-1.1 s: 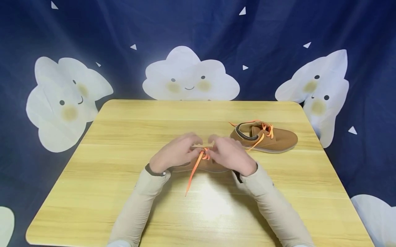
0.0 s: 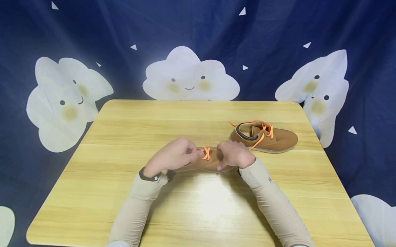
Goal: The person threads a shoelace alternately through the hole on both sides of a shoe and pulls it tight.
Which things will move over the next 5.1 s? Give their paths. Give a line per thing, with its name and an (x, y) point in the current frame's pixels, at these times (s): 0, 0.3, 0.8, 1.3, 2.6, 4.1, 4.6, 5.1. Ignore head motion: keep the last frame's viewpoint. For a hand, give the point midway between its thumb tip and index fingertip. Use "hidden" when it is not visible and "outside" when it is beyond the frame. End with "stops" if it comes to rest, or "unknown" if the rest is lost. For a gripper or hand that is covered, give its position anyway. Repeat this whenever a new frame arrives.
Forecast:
left hand: (194, 158) (194, 160) (193, 164) (198, 160) (193, 161) (191, 163) (191, 165) (179, 193)
right hand: (219, 165) (219, 165) (215, 157) (197, 157) (206, 147) (203, 156) (218, 160) (218, 161)

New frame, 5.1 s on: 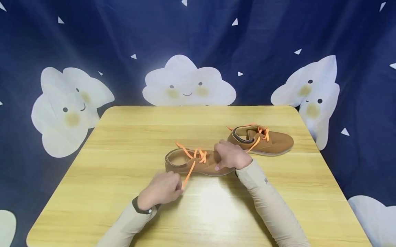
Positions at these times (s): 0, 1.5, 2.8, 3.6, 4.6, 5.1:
left hand: (177, 195) (176, 176) (177, 124) (196, 137) (191, 153) (192, 151)
right hand: (215, 163) (215, 163) (214, 163) (192, 145) (206, 132) (201, 154)

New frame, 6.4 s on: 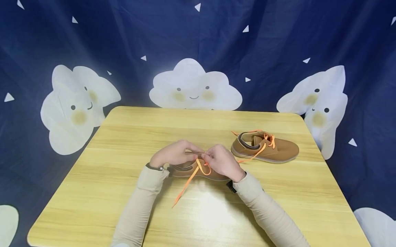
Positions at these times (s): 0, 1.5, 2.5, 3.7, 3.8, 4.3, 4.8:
orange shoelace: (202, 165) (202, 159) stops
left hand: (200, 156) (197, 139) (180, 133) (192, 148) (191, 146) (193, 147) (188, 141)
right hand: (203, 161) (222, 173) stops

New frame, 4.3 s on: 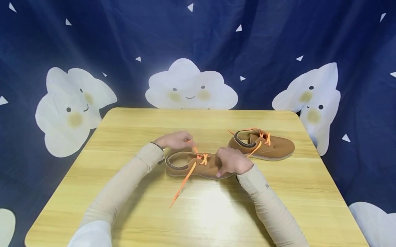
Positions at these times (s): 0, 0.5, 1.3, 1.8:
left hand: (190, 146) (184, 141) (198, 151) (194, 152)

